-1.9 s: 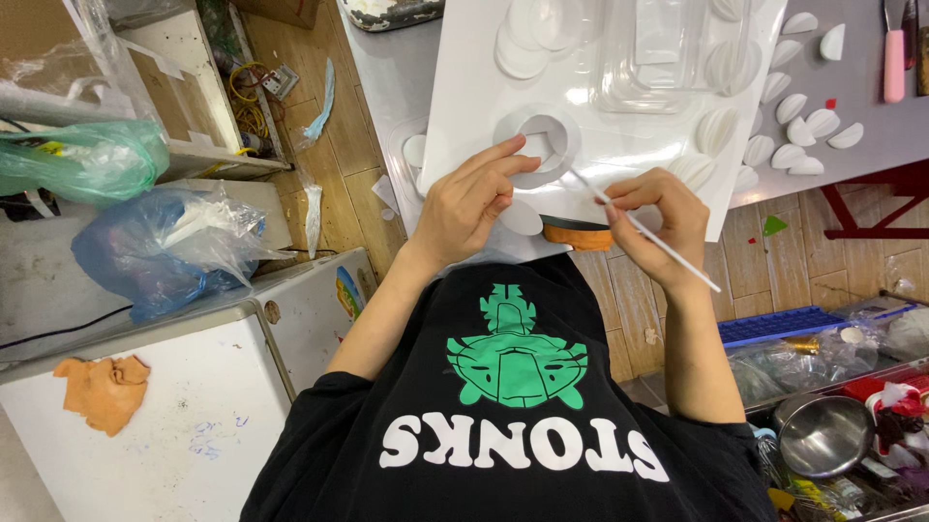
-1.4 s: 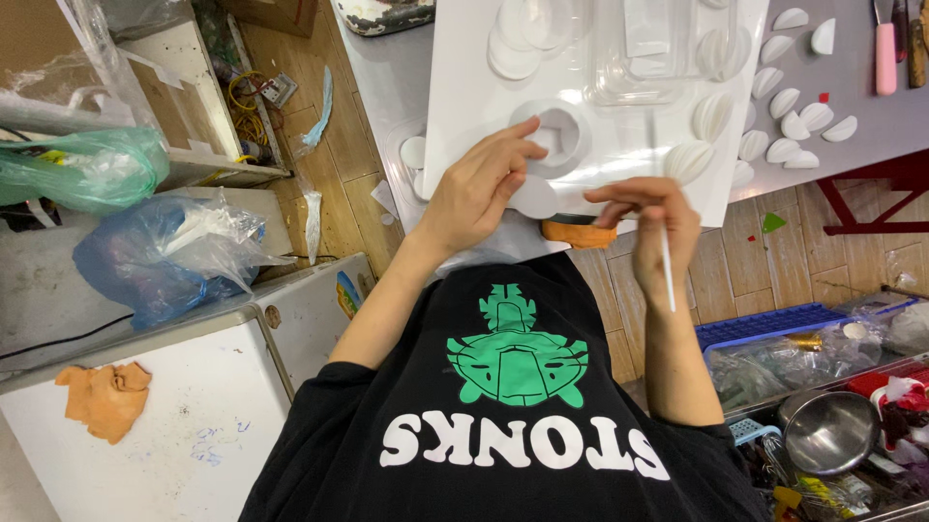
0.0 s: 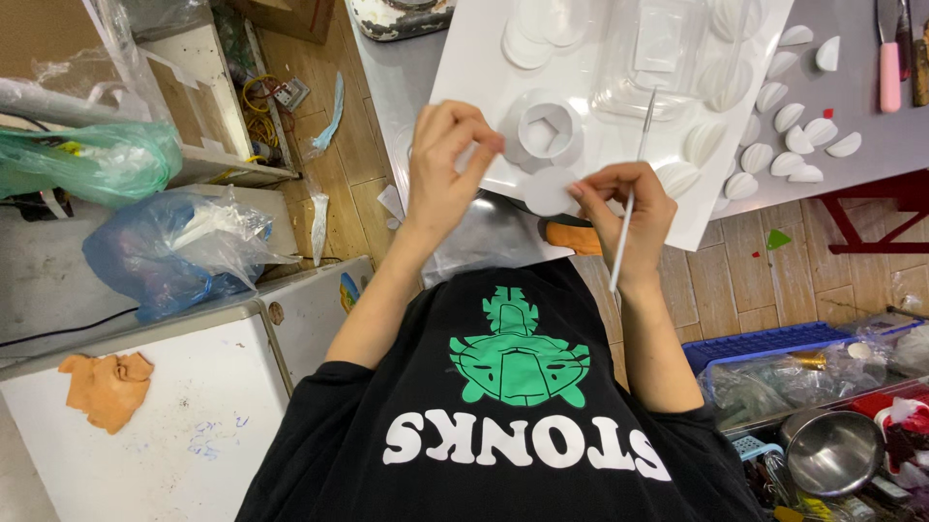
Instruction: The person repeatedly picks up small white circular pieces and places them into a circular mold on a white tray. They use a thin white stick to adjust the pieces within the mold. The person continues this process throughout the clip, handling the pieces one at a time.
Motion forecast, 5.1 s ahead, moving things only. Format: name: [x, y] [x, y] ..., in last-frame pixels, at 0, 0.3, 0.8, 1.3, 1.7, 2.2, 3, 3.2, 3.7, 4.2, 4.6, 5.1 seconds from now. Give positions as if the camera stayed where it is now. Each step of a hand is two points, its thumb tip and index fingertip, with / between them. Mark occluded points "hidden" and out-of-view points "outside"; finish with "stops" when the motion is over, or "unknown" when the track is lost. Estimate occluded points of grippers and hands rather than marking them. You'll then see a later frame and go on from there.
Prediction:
thin white brush: [633, 190] [627, 160] [615, 158] [614, 160] [615, 159] [612, 155] [634, 179] [632, 188] outside outside [670, 246] [624, 265]
round white paper flower form: [544, 130] [544, 130] [544, 130] [544, 130] [544, 130] [545, 147] [544, 149] [551, 151] [551, 151] [551, 151] [555, 158] [553, 159]
left hand: [506, 144]/[497, 143] [533, 165]/[519, 171] [527, 165]/[514, 175] [527, 164]/[512, 174] [542, 171]/[532, 154] [545, 172]/[533, 164] [538, 139]/[527, 126] [574, 40]/outside [570, 43]/outside [534, 94]/[532, 81] [536, 231]/[520, 227] [536, 236]/[517, 233]
right hand: [577, 184]/[598, 180] [577, 155]/[596, 150] [569, 152]/[590, 155] [565, 155]/[591, 157] [563, 155]/[590, 157] [572, 172]/[581, 177] [603, 172]/[602, 152] [629, 184]/[615, 145] outside outside [633, 216]/[644, 211] [599, 233]/[607, 231]

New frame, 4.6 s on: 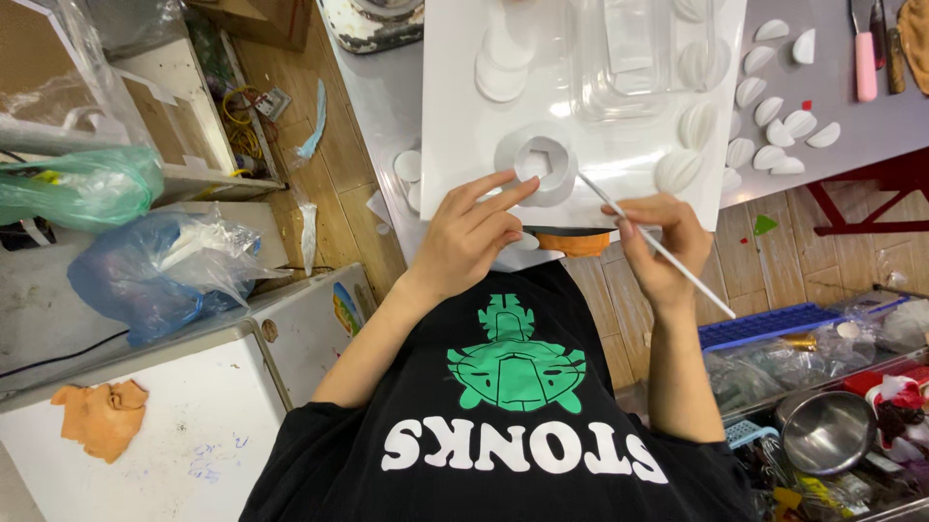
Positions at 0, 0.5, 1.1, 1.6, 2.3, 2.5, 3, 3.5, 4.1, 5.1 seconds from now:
thin white brush: [655, 244] [611, 264] [608, 236] [646, 225] [597, 174] [594, 173] [596, 169] [602, 169] [580, 162] [590, 165]
white paper disc: [521, 241] [521, 245] [538, 238] [572, 214] [535, 188] [534, 189] [533, 184] [534, 189] [524, 180] [523, 179]
left hand: [523, 236]/[507, 233] [523, 241]/[505, 238] [536, 231]/[527, 223] [485, 163]/[483, 139] [517, 182]/[503, 189] [516, 182]/[503, 192] [515, 180]/[499, 190] [538, 184]/[527, 174] [521, 184]/[516, 173] [511, 165]/[502, 156]
right hand: [617, 215]/[627, 210] [585, 234]/[592, 232] [558, 230]/[586, 232] [600, 207]/[628, 220] [559, 166]/[584, 172] [554, 164]/[581, 170] [551, 161]/[583, 168] [547, 165]/[579, 167] [550, 180]/[566, 185] [558, 173]/[559, 169]

